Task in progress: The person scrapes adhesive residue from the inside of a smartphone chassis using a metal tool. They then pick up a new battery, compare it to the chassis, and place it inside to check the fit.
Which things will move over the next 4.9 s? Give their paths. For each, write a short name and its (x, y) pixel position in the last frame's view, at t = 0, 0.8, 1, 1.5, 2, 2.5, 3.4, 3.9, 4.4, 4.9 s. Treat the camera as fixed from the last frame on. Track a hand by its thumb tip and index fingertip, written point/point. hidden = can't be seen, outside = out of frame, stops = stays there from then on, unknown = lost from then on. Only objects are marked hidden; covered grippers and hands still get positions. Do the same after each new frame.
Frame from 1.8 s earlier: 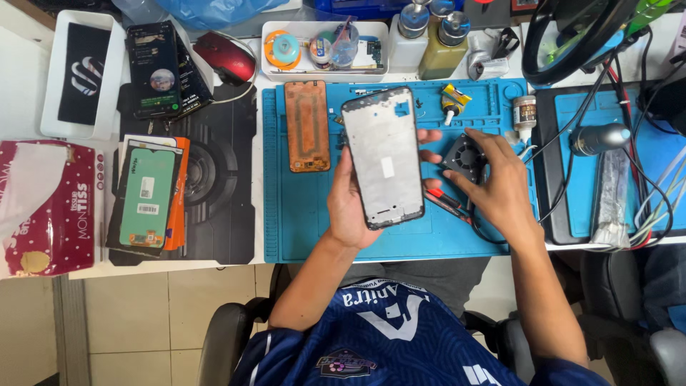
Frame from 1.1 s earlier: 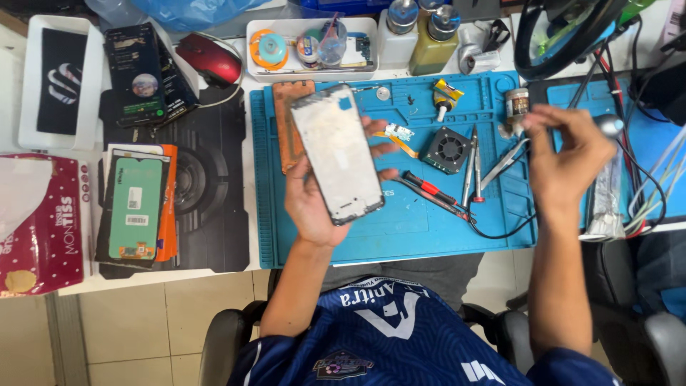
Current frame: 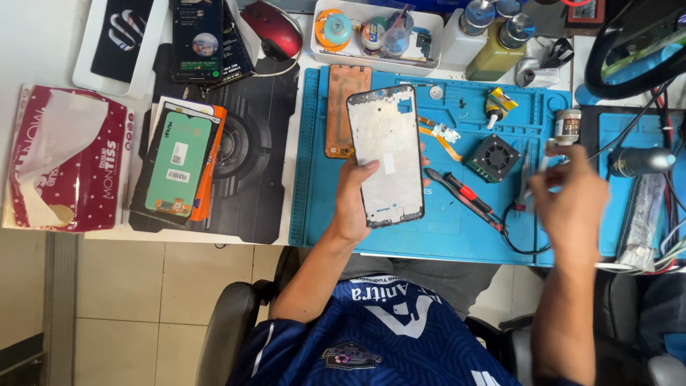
smartphone chassis with silver interior: (386, 157) (438, 172) (436, 170) (436, 170) (436, 171) (435, 171) (429, 170) (429, 171) (431, 170) (438, 173)
silver craft knife: (540, 172) (561, 220) (550, 213) (538, 219) (536, 219) (532, 216) stops
small white sticker: (389, 164) (435, 183) (433, 183) (433, 183) (433, 184) (432, 183) (427, 182) (427, 181) (428, 181) (435, 183)
left hand: (372, 162)/(408, 135) (422, 199)/(442, 128) (419, 200)/(440, 132) (421, 199)/(435, 129) (422, 199)/(440, 137) (422, 197)/(440, 137) (418, 189)/(443, 145) (417, 186)/(446, 145) (417, 188)/(441, 145) (424, 187)/(443, 139)
right hand: (537, 174)/(551, 154) (545, 226)/(540, 210) (531, 215)/(529, 208) (511, 220)/(516, 211) (509, 219)/(516, 210) (508, 218)/(514, 209) (505, 215)/(508, 205) (502, 215)/(506, 205) (498, 216)/(505, 205) (507, 217)/(511, 207)

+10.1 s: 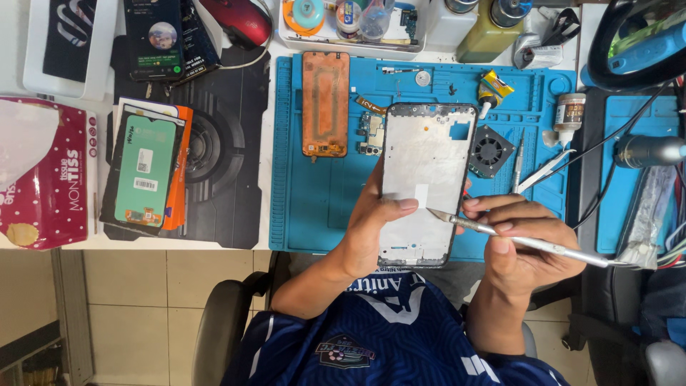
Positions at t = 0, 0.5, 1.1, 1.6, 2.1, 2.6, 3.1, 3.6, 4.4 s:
smartphone chassis with silver interior: (424, 184) (425, 185) (424, 186) (425, 186) (425, 185) (425, 185) (421, 185) (420, 185) (408, 188)
silver craft knife: (520, 238) (519, 238) (519, 237) (520, 236) (518, 236) (515, 234) (511, 229) (507, 224) (495, 215)
small white sticker: (421, 195) (421, 197) (421, 197) (422, 198) (420, 198) (420, 196) (418, 195) (416, 192) (403, 178)
left hand: (409, 203)/(433, 146) (410, 206)/(433, 148) (409, 204)/(435, 151) (411, 204)/(433, 151) (409, 204)/(434, 151) (410, 205)/(435, 151) (410, 203)/(434, 150) (405, 202)/(430, 151) (391, 200)/(415, 149)
right hand: (497, 237)/(504, 225) (497, 238)/(504, 224) (495, 237)/(503, 223) (496, 236)/(504, 222) (496, 235)/(503, 222) (493, 236)/(500, 221) (491, 230)/(497, 213) (488, 223)/(495, 206) (481, 217)/(487, 202)

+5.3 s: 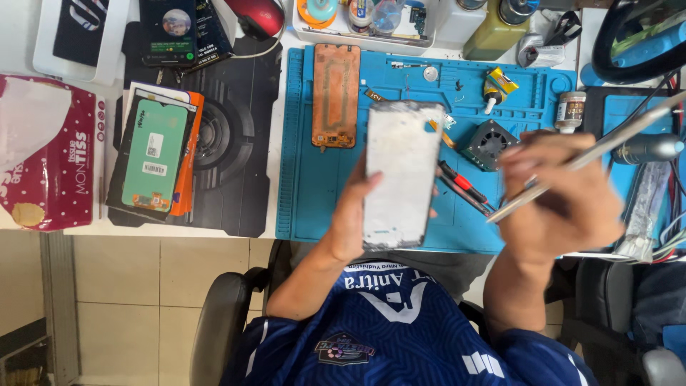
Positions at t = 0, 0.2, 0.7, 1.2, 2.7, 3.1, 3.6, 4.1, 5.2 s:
smartphone chassis with silver interior: (401, 177) (333, 156) (314, 154) (383, 153) (435, 204) (429, 220) (424, 220) (411, 204) (442, 200)
silver craft knife: (584, 159) (508, 125) (482, 130) (559, 172) (516, 154) stops
left hand: (376, 176)/(407, 138) (290, 150)/(350, 126) (276, 152)/(329, 130) (342, 145)/(397, 128) (387, 187)/(444, 155) (385, 201)/(441, 159) (383, 199)/(441, 160) (345, 179)/(429, 168) (372, 184)/(448, 155)
right hand: (495, 156)/(516, 155) (478, 126)/(482, 115) (457, 146)/(459, 135) (522, 179)/(537, 176) (541, 144)/(545, 137) (456, 147)/(446, 135) (444, 133)/(447, 121) (483, 57)/(495, 30) (532, 135)/(537, 127)

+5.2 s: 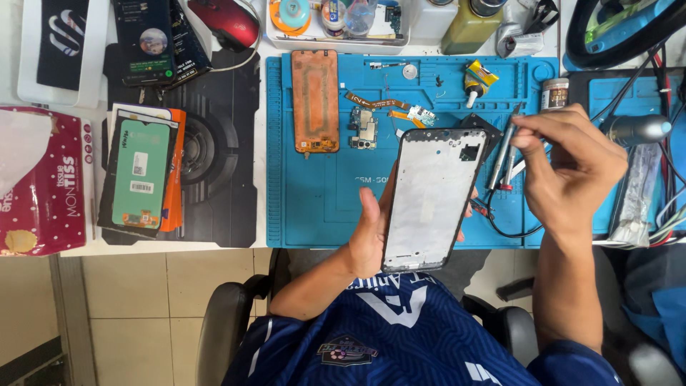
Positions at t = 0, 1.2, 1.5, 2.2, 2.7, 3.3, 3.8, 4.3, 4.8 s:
smartphone chassis with silver interior: (431, 199) (431, 198) (421, 186) (420, 187) (406, 183) (371, 161) (356, 142) (332, 159) (314, 164)
left hand: (359, 188)/(435, 153) (360, 207)/(425, 148) (357, 193)/(417, 145) (360, 203)/(414, 143) (351, 197)/(420, 153) (301, 177)/(392, 138) (281, 173)/(382, 128) (278, 230)/(349, 126) (263, 243)/(312, 128)
right hand: (518, 127)/(521, 120) (518, 163)/(517, 163) (481, 166)/(511, 156) (496, 164)/(481, 136) (470, 234)/(448, 167) (476, 170)/(479, 163) (449, 213)/(459, 173) (391, 264)/(418, 198) (395, 274)/(404, 208)

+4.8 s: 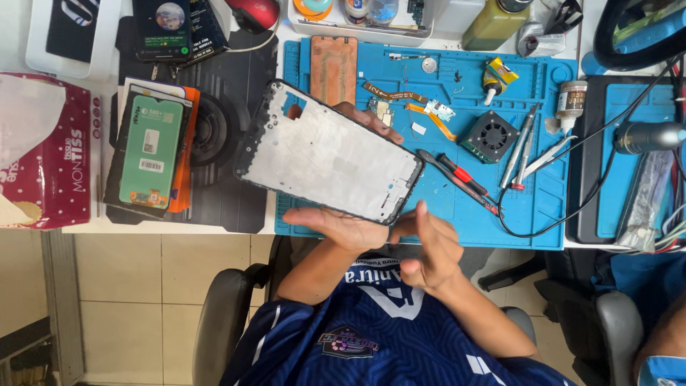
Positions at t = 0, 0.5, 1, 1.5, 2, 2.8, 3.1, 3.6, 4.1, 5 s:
smartphone chassis with silver interior: (329, 152) (315, 161) (325, 206) (304, 200) (199, 218) (263, 198) stops
left hand: (272, 230)/(330, 115) (271, 240)/(313, 127) (297, 258)/(332, 151) (271, 263)/(315, 150) (182, 274)/(180, 185) (231, 234)/(265, 165) (232, 234)/(265, 165) (235, 232)/(262, 163) stops
right hand: (404, 268)/(415, 203) (409, 242)/(403, 205) (404, 190)/(404, 191) (418, 180)/(407, 189) (358, 137)/(366, 125) (171, 47)/(135, 47) (178, 30)/(130, 16) (186, 6)/(163, 7) (203, 6)/(165, 6) (167, 0)/outside

